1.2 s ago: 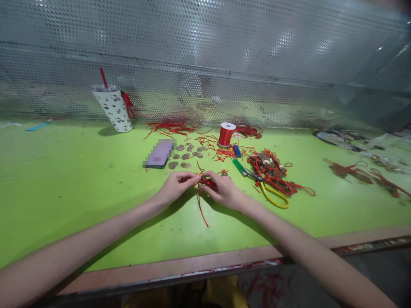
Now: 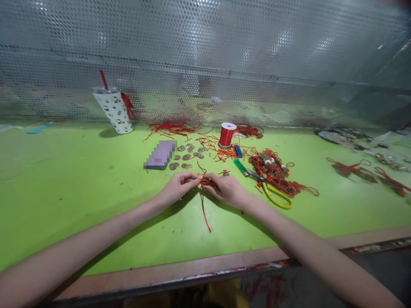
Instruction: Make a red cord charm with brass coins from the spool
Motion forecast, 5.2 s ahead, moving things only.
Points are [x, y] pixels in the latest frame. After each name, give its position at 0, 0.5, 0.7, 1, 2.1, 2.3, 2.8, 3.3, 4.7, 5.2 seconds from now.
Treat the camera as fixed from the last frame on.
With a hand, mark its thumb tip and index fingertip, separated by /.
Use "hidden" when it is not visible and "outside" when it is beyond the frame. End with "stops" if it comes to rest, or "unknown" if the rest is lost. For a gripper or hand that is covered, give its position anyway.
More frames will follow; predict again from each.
red cord charm with brass coins: [206, 182] [204, 183] [208, 181] [208, 180] [207, 191] [208, 192] [216, 189] [213, 188] [208, 183] [208, 173]
left hand: [204, 181]/[202, 185] [205, 182]/[204, 186] [205, 182]/[205, 186] [202, 179]/[204, 181] [212, 196]/[203, 199] [209, 197]/[202, 200] [201, 189]/[215, 186] [208, 193]/[210, 187] [199, 188]/[207, 186] [205, 179]/[203, 178]
right hand: [205, 188]/[204, 179] [207, 183]/[203, 184] [213, 179]/[202, 180] [218, 171]/[203, 178] [207, 177]/[207, 182] [207, 178]/[207, 183] [208, 172]/[208, 179] [206, 176]/[207, 183] [206, 179]/[205, 175] [213, 171]/[212, 168]

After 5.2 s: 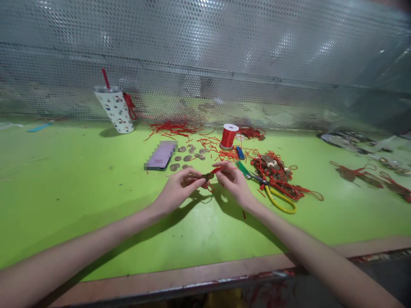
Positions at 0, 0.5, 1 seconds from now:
left hand: [207, 181]/[205, 180] [209, 180]/[207, 186] [211, 180]/[204, 190]
right hand: [215, 173]/[214, 170] [210, 175]/[206, 179] [218, 166]/[212, 168]

